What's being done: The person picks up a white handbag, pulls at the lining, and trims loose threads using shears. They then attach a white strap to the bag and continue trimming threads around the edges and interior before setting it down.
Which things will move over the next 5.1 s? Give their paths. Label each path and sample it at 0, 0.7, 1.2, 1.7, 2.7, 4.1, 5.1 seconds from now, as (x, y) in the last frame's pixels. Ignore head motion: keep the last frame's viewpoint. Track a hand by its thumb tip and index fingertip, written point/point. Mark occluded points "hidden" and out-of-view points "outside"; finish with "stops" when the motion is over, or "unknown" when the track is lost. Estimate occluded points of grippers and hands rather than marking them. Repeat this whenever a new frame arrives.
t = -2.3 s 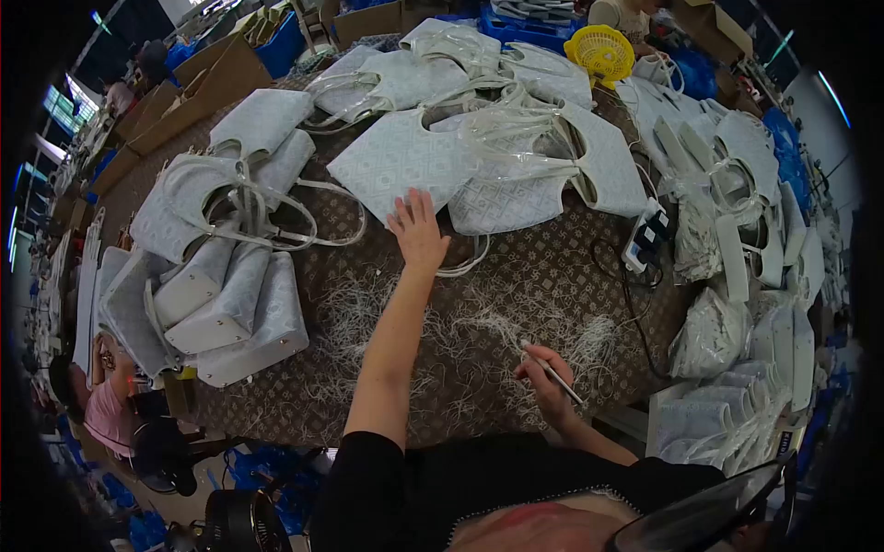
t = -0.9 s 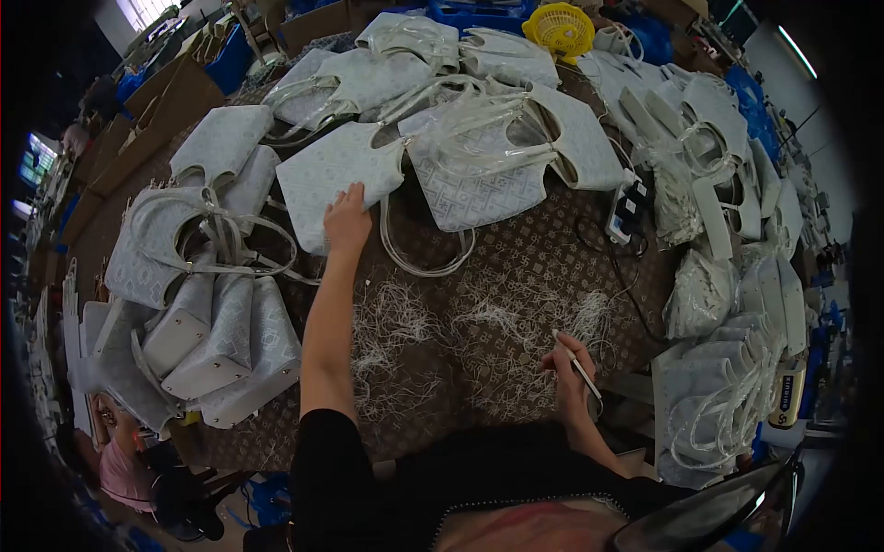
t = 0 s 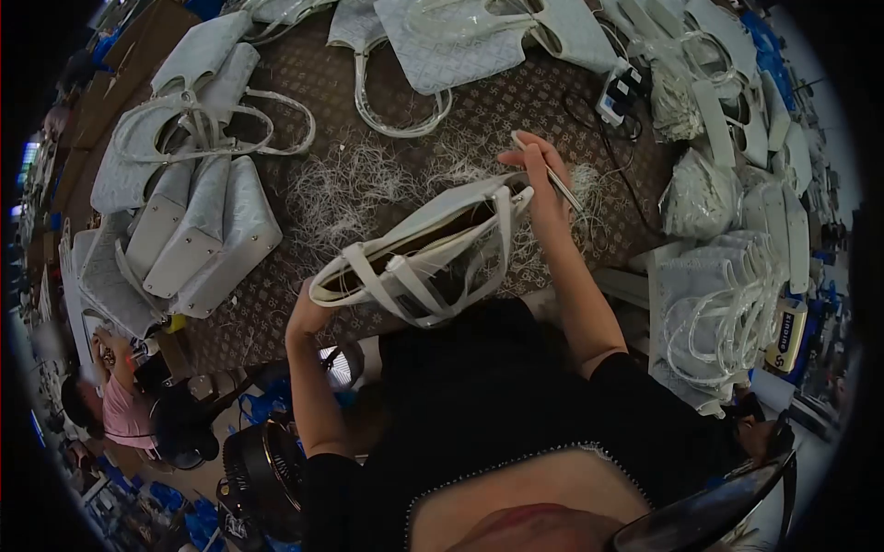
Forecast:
white patterned handbag: (418, 241) (420, 271) (417, 265) (414, 257) (401, 264) (396, 262) (383, 273)
metal thread-trimming pen with cream tip: (550, 174) (536, 283) (530, 289) (528, 287) (526, 271) (526, 266) (532, 276)
left hand: (354, 294)/(349, 262) (363, 336)/(356, 311) (485, 334)/(474, 316) (456, 296)/(458, 275) (469, 296)/(477, 304) (464, 327)/(464, 302) (346, 331)/(353, 339)
right hand: (535, 147)/(519, 135) (516, 265)/(511, 253) (507, 275)/(503, 261) (504, 273)/(501, 258) (509, 255)/(504, 238) (505, 250)/(498, 243) (515, 260)/(512, 240)

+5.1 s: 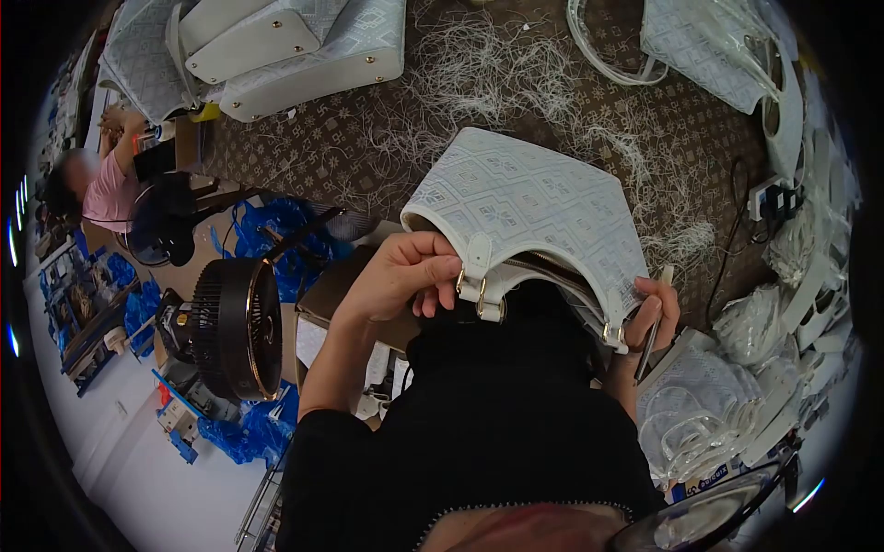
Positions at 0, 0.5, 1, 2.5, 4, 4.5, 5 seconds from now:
white patterned handbag: (532, 214) (531, 214) (538, 210) (590, 230) (574, 219) (560, 211) (563, 209)
metal thread-trimming pen with cream tip: (653, 324) (653, 323) (659, 318) (699, 264) (721, 253) stops
right hand: (651, 298)/(660, 278) (652, 300)/(655, 279) (659, 290)/(659, 272) (702, 228)/(705, 204) (726, 215)/(729, 195) stops

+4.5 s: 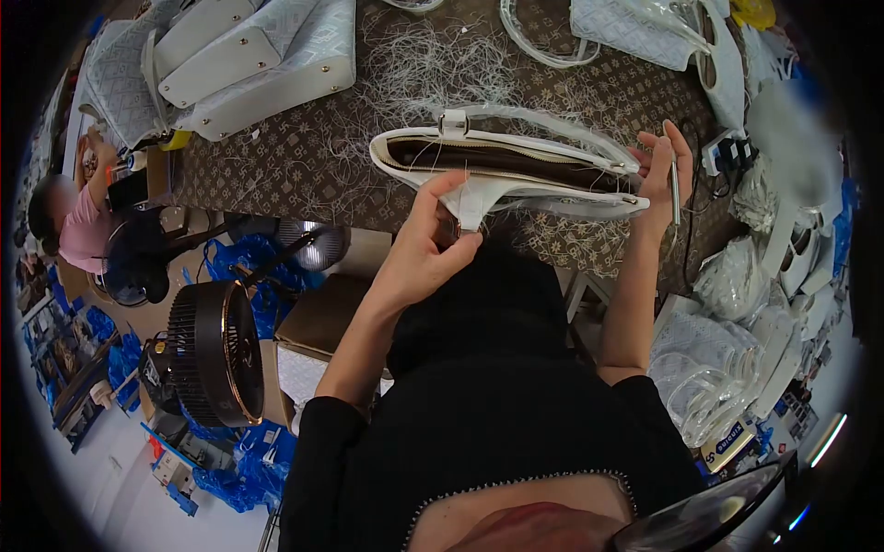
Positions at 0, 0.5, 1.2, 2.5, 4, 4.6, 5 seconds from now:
white patterned handbag: (508, 168) (510, 164) (515, 165) (529, 149) (538, 139) (549, 148) (543, 141)
metal thread-trimming pen with cream tip: (674, 179) (674, 179) (674, 181) (682, 152) (680, 141) (641, 194) (548, 177)
left hand: (474, 239)/(457, 178) (475, 234)/(459, 163) (472, 235)/(460, 168) (496, 67)/(506, 117) (494, 41)/(502, 87) (486, 76)/(503, 107) (481, 73)/(500, 99)
right hand: (665, 141)/(666, 127) (668, 137)/(667, 123) (667, 141)/(667, 126) (678, 114)/(674, 98) (673, 101)/(670, 85) (616, 153)/(624, 139) (505, 160)/(522, 132)

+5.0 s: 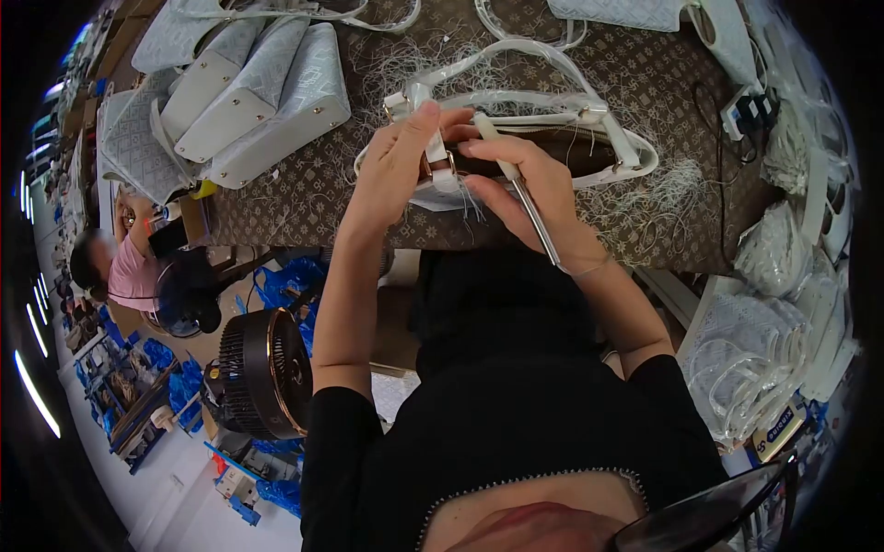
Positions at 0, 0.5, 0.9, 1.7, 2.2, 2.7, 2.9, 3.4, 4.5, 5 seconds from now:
white patterned handbag: (508, 152) (505, 154) (504, 156) (500, 159) (499, 165) (526, 160) (530, 161) (530, 166) (512, 152) (514, 127)
metal thread-trimming pen with cream tip: (518, 189) (518, 187) (538, 178) (524, 187) (552, 188) (517, 221) (524, 224) (549, 214) (588, 205) (658, 142)
left hand: (426, 101)/(465, 115) (428, 99)/(467, 114) (428, 105)/(466, 121) (432, 109)/(467, 126) (441, 133)/(472, 140) (433, 161)/(470, 151) (437, 184)/(461, 180) (449, 214)/(469, 198) (424, 165)/(438, 152) (421, 148)/(421, 129)
right hand: (473, 179)/(479, 149) (479, 165)/(482, 154) (486, 164)/(503, 141) (483, 168)/(490, 149) (506, 168)/(517, 145) (481, 215)/(484, 196) (485, 220)/(487, 206) (504, 210)/(523, 195) (541, 183)/(567, 167) (633, 110)/(646, 93)

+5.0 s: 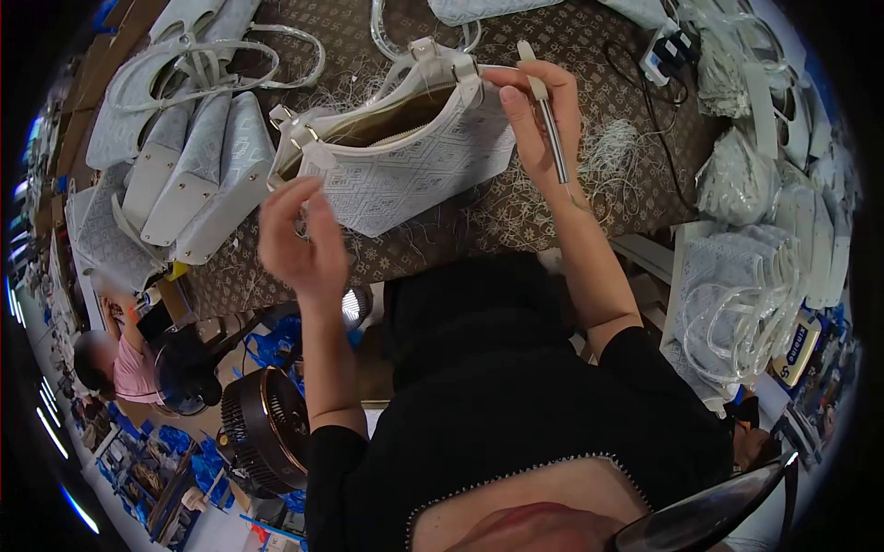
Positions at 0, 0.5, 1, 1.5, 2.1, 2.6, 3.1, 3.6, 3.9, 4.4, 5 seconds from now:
white patterned handbag: (401, 149) (397, 148) (396, 152) (403, 169) (401, 180) (398, 181) (398, 179) (400, 173) (410, 175) (425, 202) (409, 197)
metal thread-trimming pen with cream tip: (544, 113) (547, 117) (551, 127) (566, 136) (558, 157) (549, 150) (547, 147) (557, 139) (608, 135) (623, 116) (474, 203)
left hand: (319, 194)/(313, 179) (445, 97)/(446, 80) (464, 115)/(455, 90) (473, 154)/(473, 128) (479, 167)/(481, 141) (477, 166)/(478, 143) (474, 165)/(474, 140) (471, 157)/(467, 138) (471, 173)/(469, 151) (484, 234)/(484, 216) (414, 180)/(437, 149)
right hand: (507, 91)/(519, 71) (520, 92)/(528, 74) (523, 102)/(532, 87) (535, 119)/(546, 94) (522, 153)/(520, 130) (517, 139)/(529, 120) (521, 127)/(535, 112) (522, 118)/(542, 106) (577, 103)/(602, 97) (622, 100)/(596, 81) (454, 210)/(443, 174)

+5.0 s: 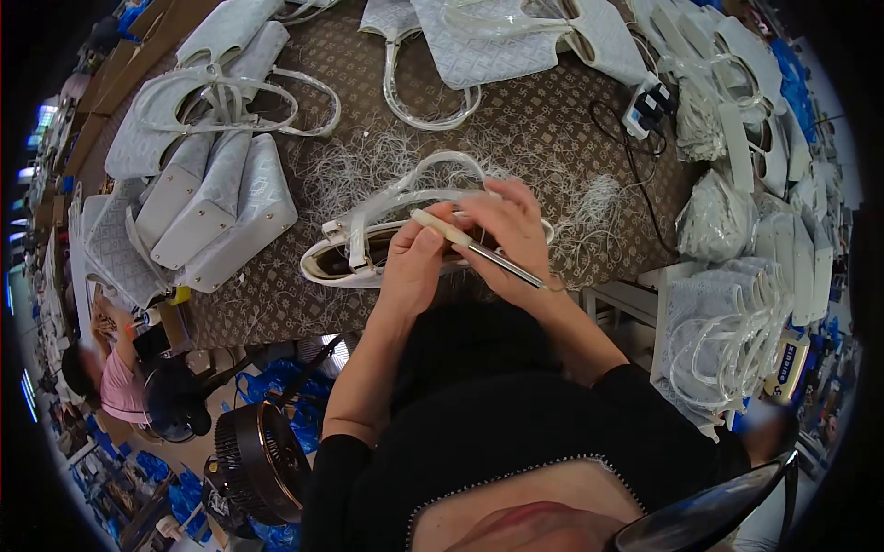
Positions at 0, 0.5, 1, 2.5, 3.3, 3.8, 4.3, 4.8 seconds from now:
white patterned handbag: (414, 246) (424, 245) (424, 245) (424, 245) (424, 245) (421, 246) (418, 255) (368, 263)
metal thread-trimming pen with cream tip: (477, 248) (475, 254) (475, 262) (552, 143) hidden hidden (554, 157) (554, 157)
left hand: (428, 227)/(446, 203) (447, 244)/(458, 233) (448, 259)/(460, 243) (384, 293)/(367, 271) (196, 306)/(192, 309) (160, 295)/(153, 288) (165, 286)/(155, 280) (193, 312)/(200, 306)
right hand: (459, 254)/(454, 223) (528, 291)/(526, 260) (492, 275)/(498, 265) (552, 156)/(563, 161) (541, 160)/(531, 160) (522, 194)/(531, 198) (534, 196)/(531, 198) (442, 258)/(429, 220)

